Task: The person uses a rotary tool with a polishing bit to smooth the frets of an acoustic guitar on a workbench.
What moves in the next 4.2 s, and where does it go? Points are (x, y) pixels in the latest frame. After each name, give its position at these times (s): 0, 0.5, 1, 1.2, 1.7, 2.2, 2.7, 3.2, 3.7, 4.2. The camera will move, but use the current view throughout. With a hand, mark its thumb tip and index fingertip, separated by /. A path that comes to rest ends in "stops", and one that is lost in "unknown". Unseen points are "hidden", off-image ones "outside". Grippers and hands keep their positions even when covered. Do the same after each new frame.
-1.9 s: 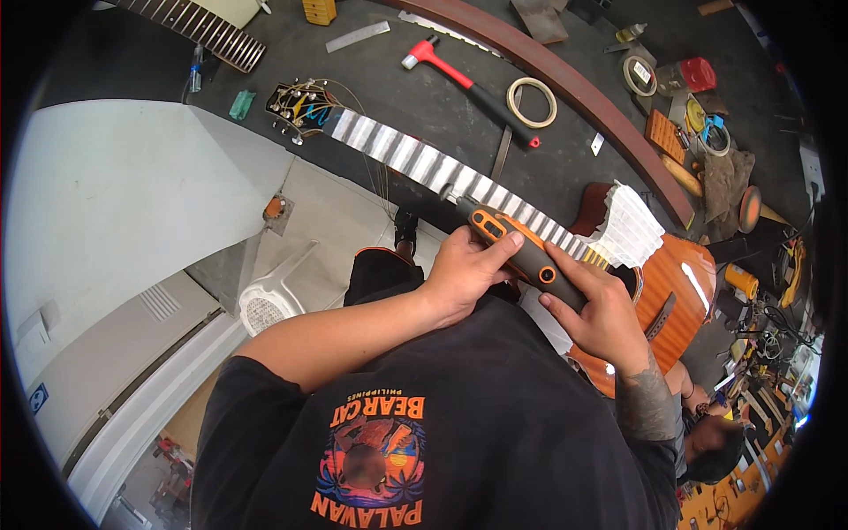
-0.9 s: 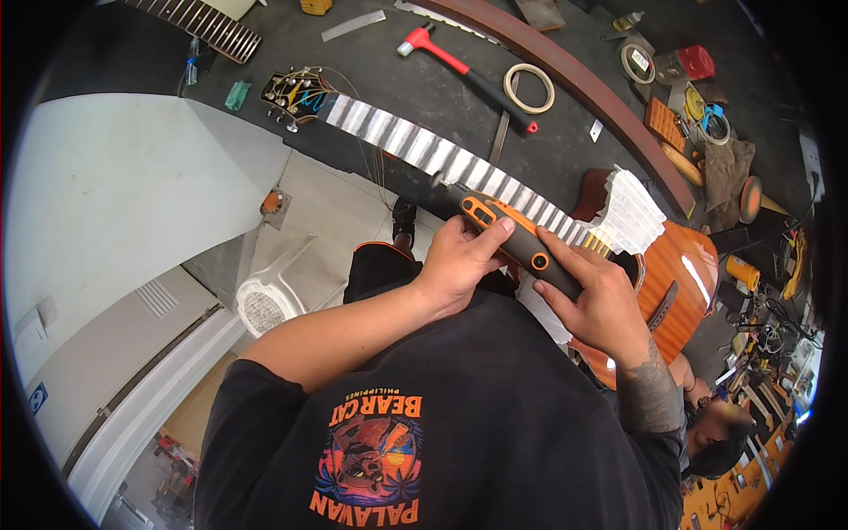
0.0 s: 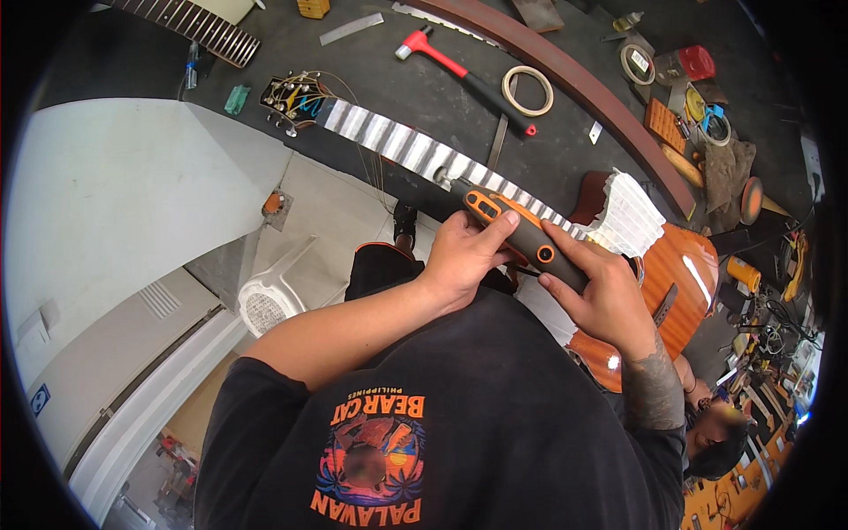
gray and orange rotary tool: (522, 233) (529, 225) (533, 219) (534, 216) (537, 213) (525, 253) (531, 256) (536, 248) (541, 238) (546, 232)
left hand: (512, 210)/(517, 213) (517, 204)/(519, 207) (522, 197)/(523, 202) (521, 193)/(522, 200) (523, 187)/(518, 198) (513, 235)/(511, 229) (521, 233)/(519, 226) (526, 230)/(526, 225) (524, 215)/(526, 216) (529, 208)/(531, 211)
right hand: (546, 281)/(547, 220) (553, 272)/(554, 212) (557, 266)/(557, 206) (557, 264)/(558, 203) (560, 262)/(561, 202) (549, 302)/(551, 247) (551, 303)/(553, 248) (554, 295)/(559, 239) (561, 285)/(562, 228) (566, 278)/(567, 220)

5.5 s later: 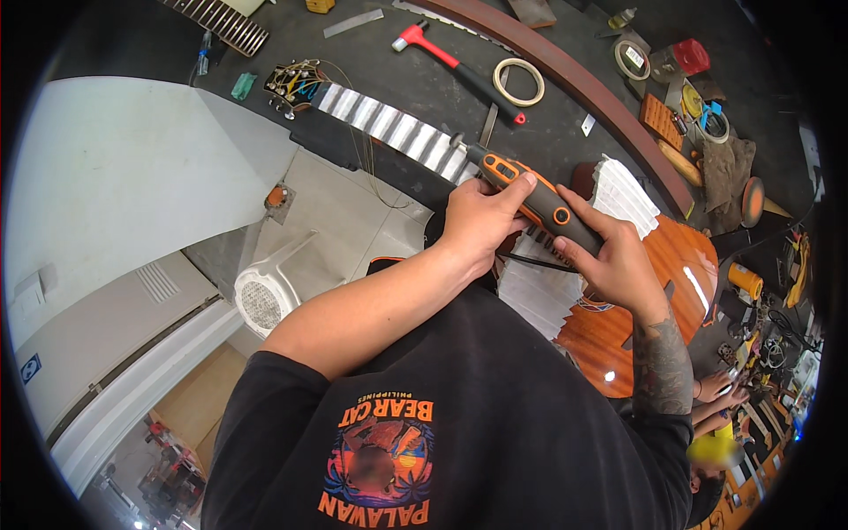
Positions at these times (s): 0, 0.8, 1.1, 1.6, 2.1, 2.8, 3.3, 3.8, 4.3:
gray and orange rotary tool: (541, 197) (529, 248) (528, 249) (532, 242) (536, 236) (540, 228) (546, 222) (550, 215) (554, 209)
left hand: (525, 173)/(521, 183) (519, 227)/(519, 221) (518, 226)/(517, 221) (518, 218)/(521, 214) (522, 213)/(523, 212) (529, 206)/(526, 208) (531, 197)/(531, 202) (537, 189)/(531, 201) (541, 184)/(532, 199)
right hand: (560, 245)/(561, 188) (552, 295)/(554, 239) (551, 294)/(551, 238) (554, 288)/(555, 230) (558, 283)/(559, 224) (562, 275)/(564, 217) (565, 269)/(569, 211) (571, 262)/(573, 205) (575, 254)/(574, 201)

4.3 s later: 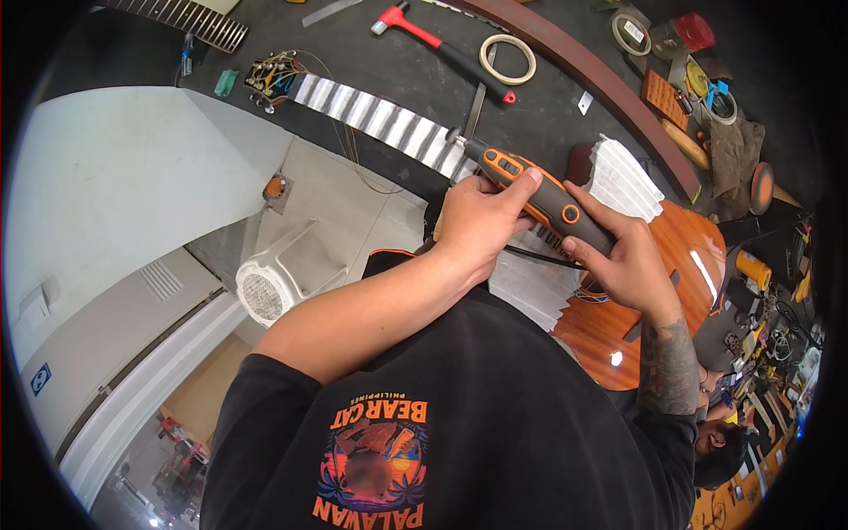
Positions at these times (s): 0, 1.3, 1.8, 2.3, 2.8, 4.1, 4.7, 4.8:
gray and orange rotary tool: (547, 195) (539, 248) (532, 249) (534, 248) (537, 245) (547, 231) (552, 223) (555, 222)
left hand: (531, 168)/(523, 184) (531, 224)/(529, 219) (518, 223)/(519, 217) (522, 223)/(526, 218) unknown
right hand: (570, 243)/(569, 186) (561, 299)/(567, 238) (554, 300)/(555, 239) (557, 299)/(561, 239) (559, 295)/(563, 234) (568, 281)/(573, 218) (573, 274)/(578, 211) (574, 273)/(579, 210)

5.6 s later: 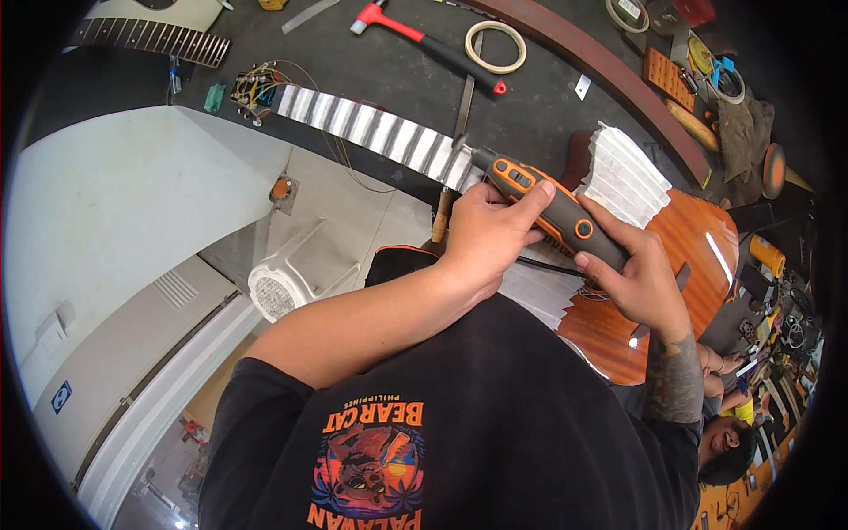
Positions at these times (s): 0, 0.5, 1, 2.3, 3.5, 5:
gray and orange rotary tool: (558, 208) (557, 206) (564, 249) (544, 256) (555, 244) (568, 221)
left hand: (545, 181)/(531, 193) (544, 180)/(529, 193) (555, 222)/(546, 218) (536, 232)/(536, 223) (546, 219)/(542, 219) (558, 196)/(544, 206)
right hand: (582, 259)/(582, 197) (581, 258)/(581, 196) (581, 302)/(590, 238) (568, 306)/(572, 247) (579, 296)/(582, 235) (589, 274)/(592, 214)

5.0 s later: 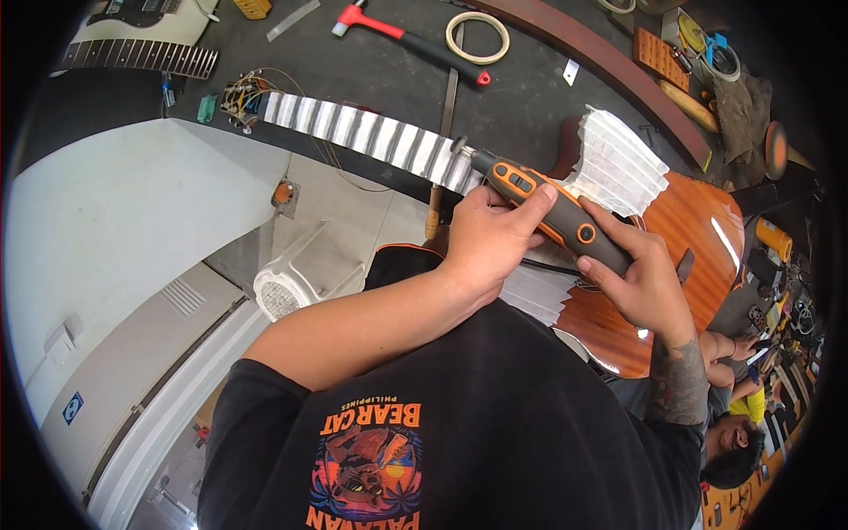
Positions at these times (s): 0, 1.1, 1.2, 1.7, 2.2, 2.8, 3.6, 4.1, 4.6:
gray and orange rotary tool: (559, 211) (560, 267) (565, 263) (552, 251) (553, 255) (557, 249) (564, 234) (568, 226) (572, 218)
left hand: (547, 185)/(534, 197) (553, 244)/(544, 231) (554, 240)/(547, 226) (539, 227)/(535, 217) (539, 229)/(543, 215) (543, 224)/(542, 214) (551, 210)/(543, 209) (553, 201)/(549, 204) (557, 192)/(550, 202)
right hand: (584, 265)/(584, 202) (577, 321)/(586, 248) (582, 311)/(590, 241) (577, 292)/(576, 232) (577, 293)/(575, 233) (582, 287)/(580, 227) (589, 273)/(587, 213) (593, 266)/(589, 206) (598, 256)/(592, 202)

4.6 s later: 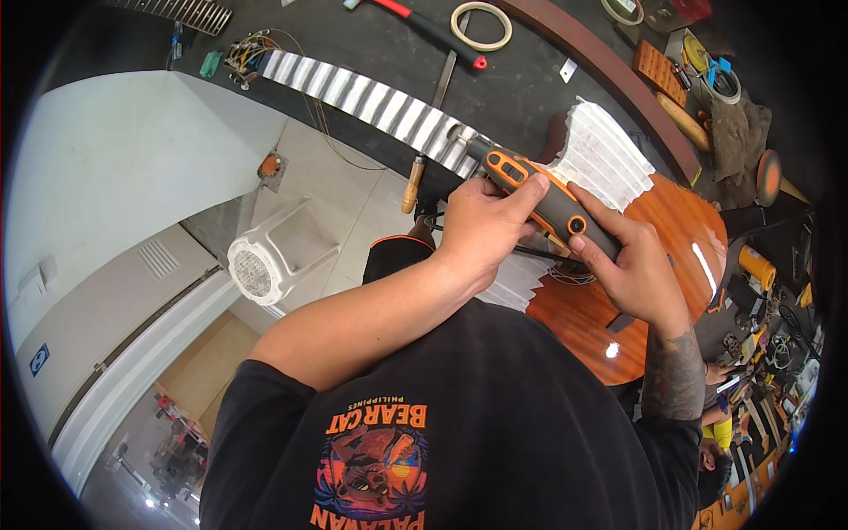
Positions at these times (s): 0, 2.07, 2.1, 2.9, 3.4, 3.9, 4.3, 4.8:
gray and orange rotary tool: (551, 201) (533, 249) (534, 250) (539, 242) (543, 236) (548, 230) (551, 224) (556, 218)
left hand: (538, 172)/(531, 187) (526, 223)/(524, 212) (525, 222)/(523, 211) (527, 215)/(529, 208) (535, 209)/(531, 203) (539, 202)/(536, 200) (542, 196)/(538, 196) (547, 189)/(540, 195)
right hand: (575, 242)/(573, 188) (556, 294)/(560, 234) (556, 293)/(560, 234) (561, 286)/(565, 226) (565, 279)/(570, 220) (570, 274)/(574, 213) (574, 268)/(579, 209) (580, 260)/(582, 204)

